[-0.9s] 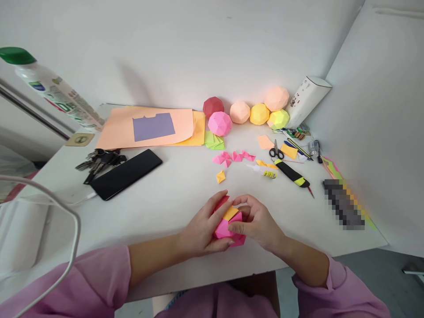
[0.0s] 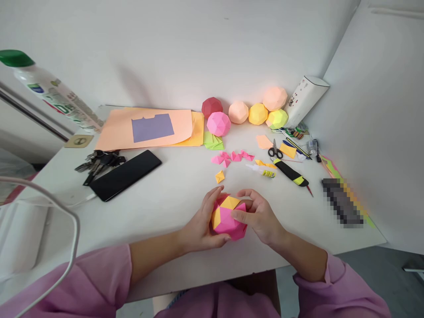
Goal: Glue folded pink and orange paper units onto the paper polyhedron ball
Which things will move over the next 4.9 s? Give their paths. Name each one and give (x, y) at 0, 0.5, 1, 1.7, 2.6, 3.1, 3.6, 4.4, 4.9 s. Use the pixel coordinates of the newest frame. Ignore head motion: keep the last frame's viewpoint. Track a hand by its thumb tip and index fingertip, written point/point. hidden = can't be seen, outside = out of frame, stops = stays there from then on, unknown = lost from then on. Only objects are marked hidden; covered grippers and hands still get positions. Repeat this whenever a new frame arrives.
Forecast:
pink and orange open paper polyhedron ball: (230, 217) (231, 219) (231, 217) (230, 217) (228, 221) (228, 222) (233, 211) (229, 214) (227, 207)
left hand: (232, 239)/(225, 189) (227, 227)/(229, 192) (215, 200)/(226, 191) (224, 215)/(230, 193) (226, 228)/(230, 197) (221, 215)/(229, 192) (223, 215)/(227, 190) (227, 227)/(226, 223) (221, 221)/(231, 222)
right hand: (232, 211)/(238, 197) (231, 211)/(235, 197) (233, 206)/(238, 200) (235, 197)/(231, 197) (229, 229)/(223, 195) (228, 221)/(225, 196) (239, 207)/(234, 185) (235, 215)/(230, 208) (233, 213)/(227, 206)

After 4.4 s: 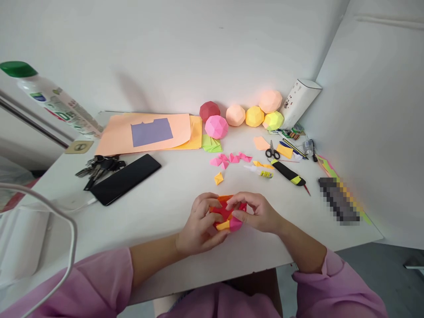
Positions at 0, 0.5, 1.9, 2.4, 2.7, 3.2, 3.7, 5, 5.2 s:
pink and orange open paper polyhedron ball: (228, 214) (226, 208) (236, 234) (238, 231) (239, 233) (240, 232) (240, 233) (231, 206) (229, 209)
small white glue bottle with yellow label: (260, 172) (260, 172) (256, 196) (252, 202) (252, 205) (252, 206) (252, 207) (247, 180) (247, 182)
left hand: (226, 227)/(225, 223) (221, 222)/(230, 222) (227, 215)/(225, 224) (228, 214)/(226, 224) (228, 217)/(227, 227) (228, 217)/(228, 226) (228, 218)/(228, 227) (219, 215)/(226, 218) (219, 220)/(227, 221)
right hand: (234, 214)/(228, 208) (232, 213)/(226, 206) (266, 194)/(257, 188) (259, 215)/(254, 195) (260, 219)/(253, 197) (258, 220)/(253, 199) (259, 224)/(254, 199) (245, 185)/(251, 188) (245, 185)/(247, 188)

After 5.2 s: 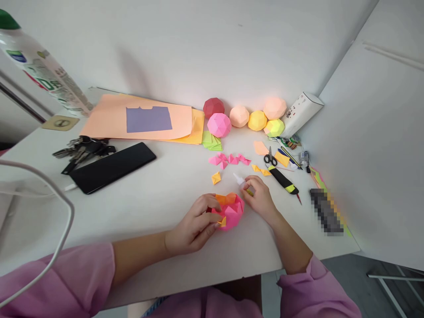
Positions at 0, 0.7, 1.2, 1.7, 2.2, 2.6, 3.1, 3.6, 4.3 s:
right hand: (243, 188)/(245, 191) (231, 216)/(230, 211) (232, 215)/(232, 217) (233, 215)/(232, 218) (234, 216)/(233, 220) (234, 220)/(233, 223) (233, 219)/(228, 218) (233, 218)/(231, 224) (229, 221)/(226, 226)

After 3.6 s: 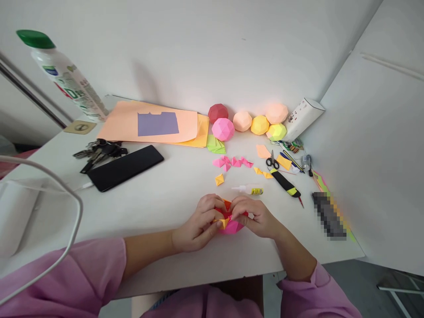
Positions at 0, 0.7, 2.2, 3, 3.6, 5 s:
pink and orange open paper polyhedron ball: (231, 218) (229, 219) (230, 209) (230, 204) (227, 201) (227, 194)
left hand: (221, 221)/(225, 229) (223, 222)/(225, 229) (227, 226)/(225, 192) (224, 218)/(224, 187) (223, 219)/(219, 182) (219, 199)/(218, 180)
right hand: (235, 218)/(233, 223) (231, 220)/(228, 225) (237, 205)/(236, 201) (241, 198)/(238, 196) (236, 201)/(232, 196) (281, 267)/(264, 252)

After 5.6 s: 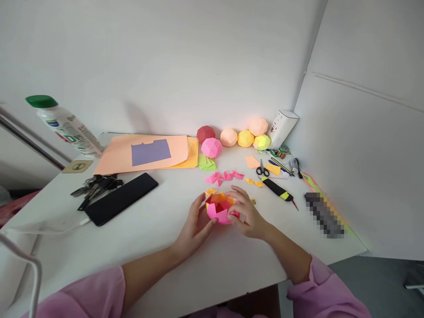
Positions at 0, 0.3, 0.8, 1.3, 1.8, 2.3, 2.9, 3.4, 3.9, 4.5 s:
pink and orange open paper polyhedron ball: (222, 208) (219, 211) (215, 214) (217, 220) (224, 253) (223, 237) (226, 242) stops
small white glue bottle with yellow label: (252, 201) (252, 201) (247, 201) (243, 201) (245, 187) (248, 200) (241, 214) (240, 218) stops
left hand: (213, 217)/(206, 194) (213, 225)/(219, 215) (210, 231)/(219, 233) (210, 223)/(211, 230) (218, 234)/(217, 238) (216, 225)/(216, 231) (219, 231)/(220, 238) stops
right hand: (229, 216)/(229, 220) (224, 223)/(222, 222) (235, 207)/(227, 206) (248, 200)/(243, 193) (243, 194)/(246, 184) (252, 206)/(251, 194) (249, 230)/(248, 209) (246, 240)/(245, 214) (244, 240)/(245, 215) (244, 243)/(245, 217)

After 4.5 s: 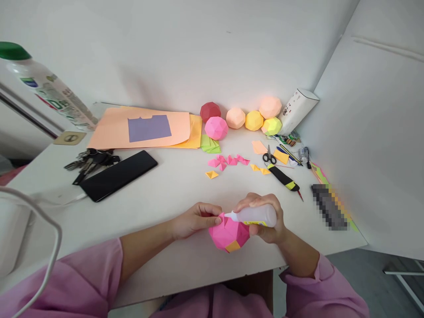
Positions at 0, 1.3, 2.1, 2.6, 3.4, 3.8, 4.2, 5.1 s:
pink and orange open paper polyhedron ball: (229, 232) (230, 232) (229, 224) (228, 216) (230, 222) stops
small white glue bottle with yellow label: (254, 216) (256, 209) (249, 184) stops
left hand: (223, 219)/(223, 227) (222, 220)/(224, 226) (220, 213)/(222, 218) (221, 216)/(225, 222) (223, 227)/(226, 233) stops
right hand: (251, 236)/(253, 209) (260, 222)/(257, 201) (244, 189)/(251, 188) (242, 186)/(243, 190) (232, 226)/(231, 222) (234, 225)/(235, 224) (232, 225)/(232, 225) (233, 225)/(233, 230)

